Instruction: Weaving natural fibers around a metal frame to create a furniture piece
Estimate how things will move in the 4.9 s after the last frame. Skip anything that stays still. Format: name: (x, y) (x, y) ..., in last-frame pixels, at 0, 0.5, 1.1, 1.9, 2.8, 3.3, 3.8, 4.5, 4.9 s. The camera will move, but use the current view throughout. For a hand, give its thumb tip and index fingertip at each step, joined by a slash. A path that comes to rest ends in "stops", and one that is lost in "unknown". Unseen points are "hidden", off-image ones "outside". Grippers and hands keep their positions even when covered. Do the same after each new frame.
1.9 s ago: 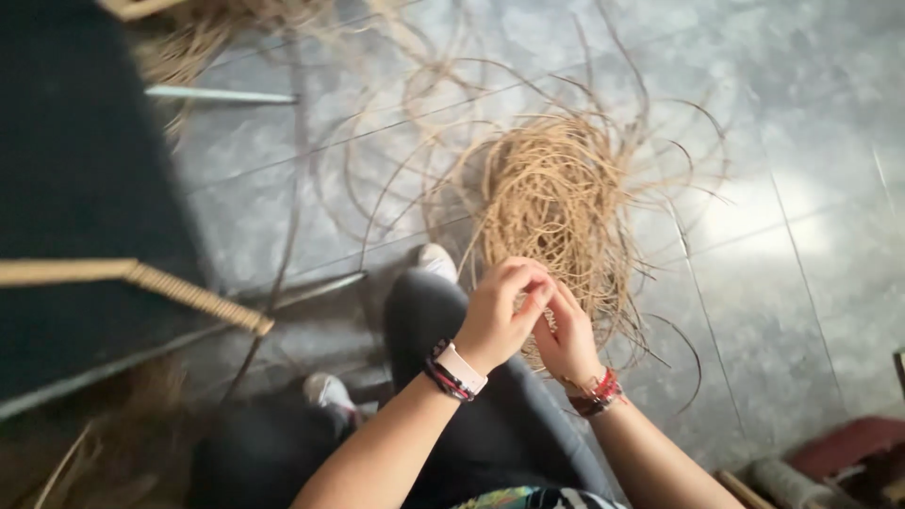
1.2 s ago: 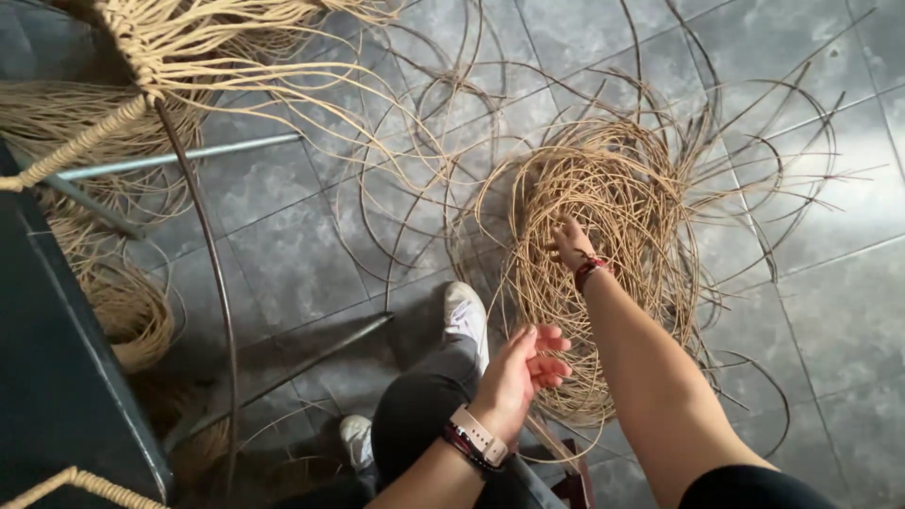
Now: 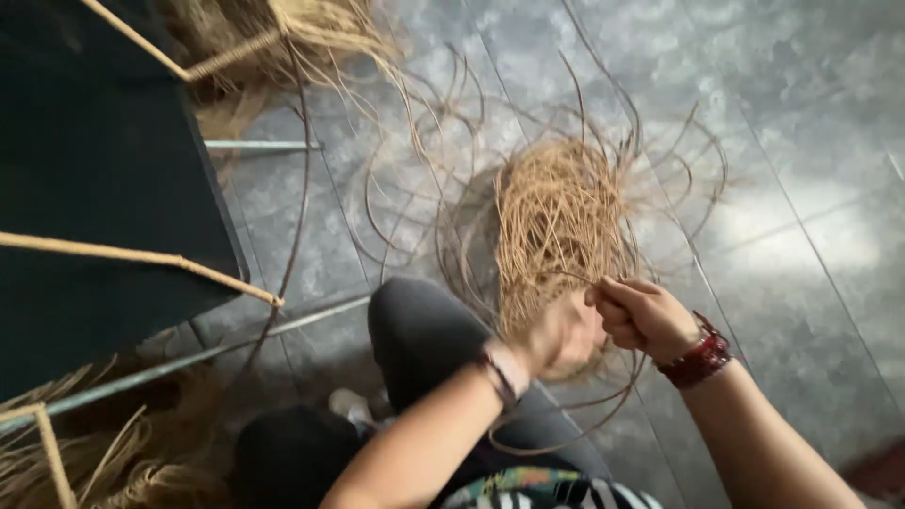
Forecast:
long tan fiber strand: (601, 290) (625, 316) (610, 292) (615, 294) (602, 292) (599, 304) (589, 265) (615, 259) (592, 284)
left hand: (594, 310)/(605, 307) (638, 389)/(635, 392) (559, 214)/(579, 227) (587, 235)/(602, 249) (586, 269)/(603, 282) (581, 259)/(603, 270) (614, 262)/(619, 294) (571, 245)/(569, 270) (559, 214)/(581, 229)
right hand: (605, 276)/(600, 303) (589, 238)/(560, 242) (690, 293)/(654, 302) (640, 331)/(616, 331) (604, 299)/(599, 315) (597, 307)/(587, 334) (596, 291)/(590, 311) (638, 265)/(616, 267) (631, 305)/(605, 313)

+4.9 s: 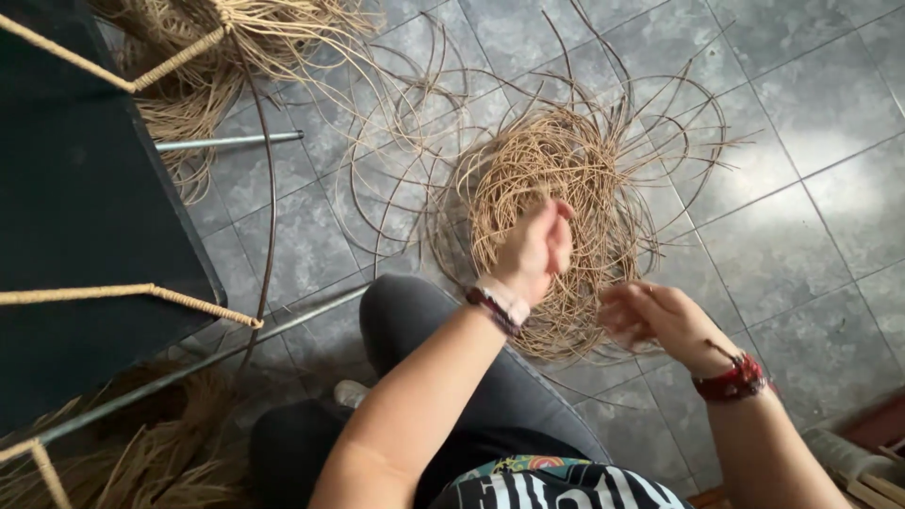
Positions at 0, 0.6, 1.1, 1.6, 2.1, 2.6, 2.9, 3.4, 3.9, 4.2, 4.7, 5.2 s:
long tan fiber strand: (587, 269) (584, 289) (575, 273) (521, 290) (485, 301) (431, 332) (407, 401) (370, 401) (351, 423) (336, 464) (322, 470) (292, 435)
left hand: (549, 197)/(573, 212) (537, 208)/(561, 205) (494, 225)/(531, 239) (505, 297)/(517, 257) (484, 317)/(500, 282) (276, 348)/(287, 335) (340, 449)/(342, 468) (311, 489)/(273, 451) outside/(256, 508) outside/(323, 504) (303, 508)/(307, 504) (245, 508)/(253, 507)
right hand: (628, 289)/(602, 297) (600, 299)/(587, 323) (618, 275)/(598, 259) (528, 300)/(553, 265) (506, 299)/(520, 297) (542, 330)/(527, 332) (468, 374)/(466, 374) (459, 354)/(467, 348) (431, 360)/(426, 344) (368, 446)/(374, 428) (346, 453)/(350, 454) (351, 377)/(346, 370)

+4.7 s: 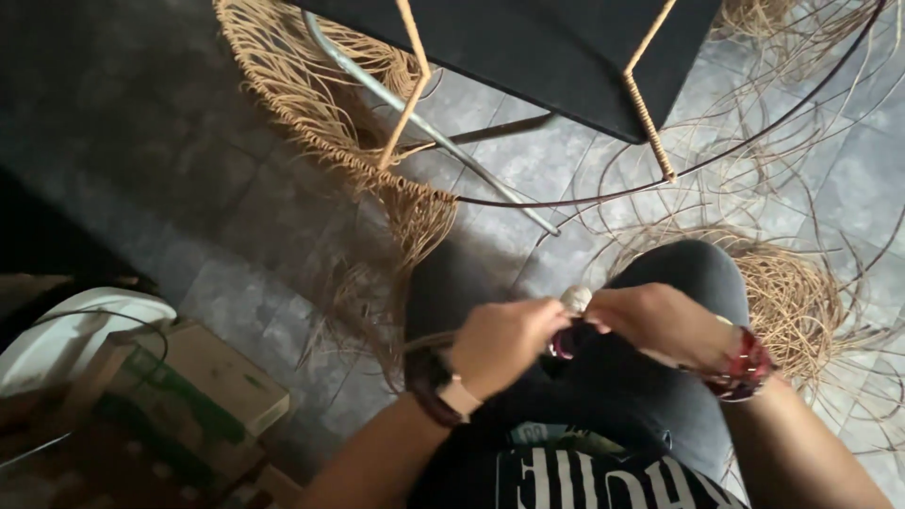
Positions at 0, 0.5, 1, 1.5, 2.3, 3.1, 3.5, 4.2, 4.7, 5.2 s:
long tan fiber strand: (575, 314) (552, 268) (539, 180) (576, 240) (568, 232) (559, 237) (565, 239) (561, 244) (557, 228) (556, 229)
left hand: (565, 323)/(557, 323) (493, 274)/(486, 278) (521, 253)/(543, 207) (569, 289)/(555, 296) (572, 262)/(573, 243) (568, 273)/(562, 249) (583, 264)/(589, 268) (592, 358)/(583, 374) (571, 254)/(561, 273) (594, 245)/(593, 247)
right hand: (587, 321)/(579, 325) (627, 281)/(617, 272) (577, 193)/(572, 184) (581, 267)/(564, 263) (579, 240)/(571, 246) (570, 240)/(570, 240) (581, 236)/(577, 237) (575, 240)/(563, 235) (571, 236)/(558, 231) (579, 242)/(567, 235)

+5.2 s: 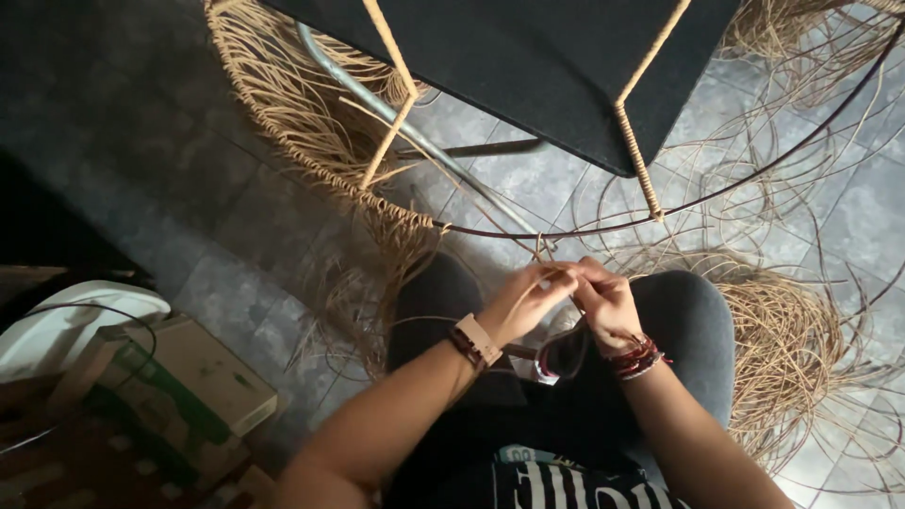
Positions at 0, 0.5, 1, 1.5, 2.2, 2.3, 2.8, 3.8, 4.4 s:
long tan fiber strand: (544, 257) (553, 271) (550, 269) (554, 269) (545, 253) (542, 253) (541, 251) (542, 261) (464, 241)
left hand: (582, 277)/(582, 278) (561, 347)/(546, 347) (590, 301)/(587, 305) (517, 324)/(501, 323) (537, 214)/(537, 214) (529, 196)/(528, 198) (526, 175)/(519, 181) (533, 294)/(539, 315) (503, 274)/(498, 256)
right hand: (567, 273)/(556, 265) (576, 275)/(572, 263) (571, 278)/(564, 275) (576, 281)/(568, 280) (559, 290)/(546, 287) (553, 298)/(535, 303) (554, 306)/(537, 311) (546, 247)/(551, 245) (487, 251)/(483, 236)

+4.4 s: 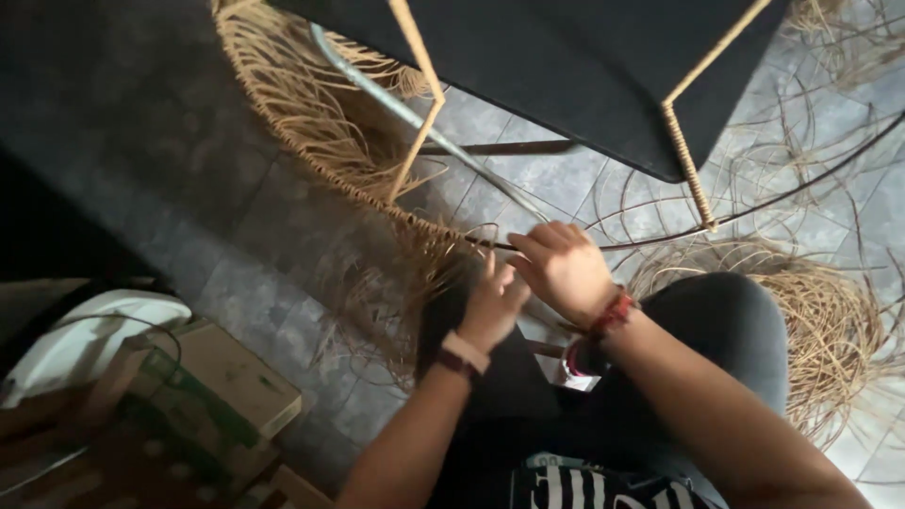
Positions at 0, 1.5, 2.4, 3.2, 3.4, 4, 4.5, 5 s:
long tan fiber strand: hidden hidden (829, 437) outside outside outside outside outside
left hand: (529, 280)/(521, 259) (840, 361)/(830, 372) (844, 383)/(859, 406) outside outside outside outside outside
right hand: (513, 259)/(509, 244) (752, 345)/(750, 363) (866, 483)/(830, 485) outside outside outside/(901, 468) (877, 493)/(847, 500) outside

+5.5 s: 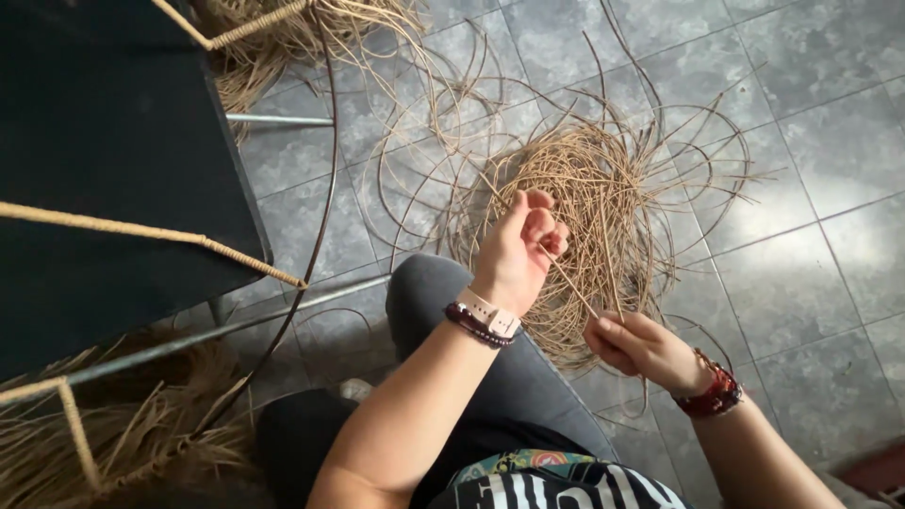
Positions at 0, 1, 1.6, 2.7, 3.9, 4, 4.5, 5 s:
long tan fiber strand: (573, 287) (556, 316) (445, 349) (347, 423) (361, 403) (356, 400) (322, 402) (273, 350)
left hand: (524, 193)/(557, 199) (537, 321)/(504, 331) (385, 395)/(355, 364) (345, 460)/(294, 415) (303, 466)/(299, 490) (300, 465)/(293, 491) (258, 501)/(215, 471) (326, 355)/(268, 337)
right hand: (596, 316)/(589, 349) (576, 319)/(569, 331) (535, 328)/(531, 324) (381, 398)/(385, 380) (445, 348)/(442, 356) (430, 348)/(436, 351) (345, 364)/(334, 361) (299, 330)/(297, 328)

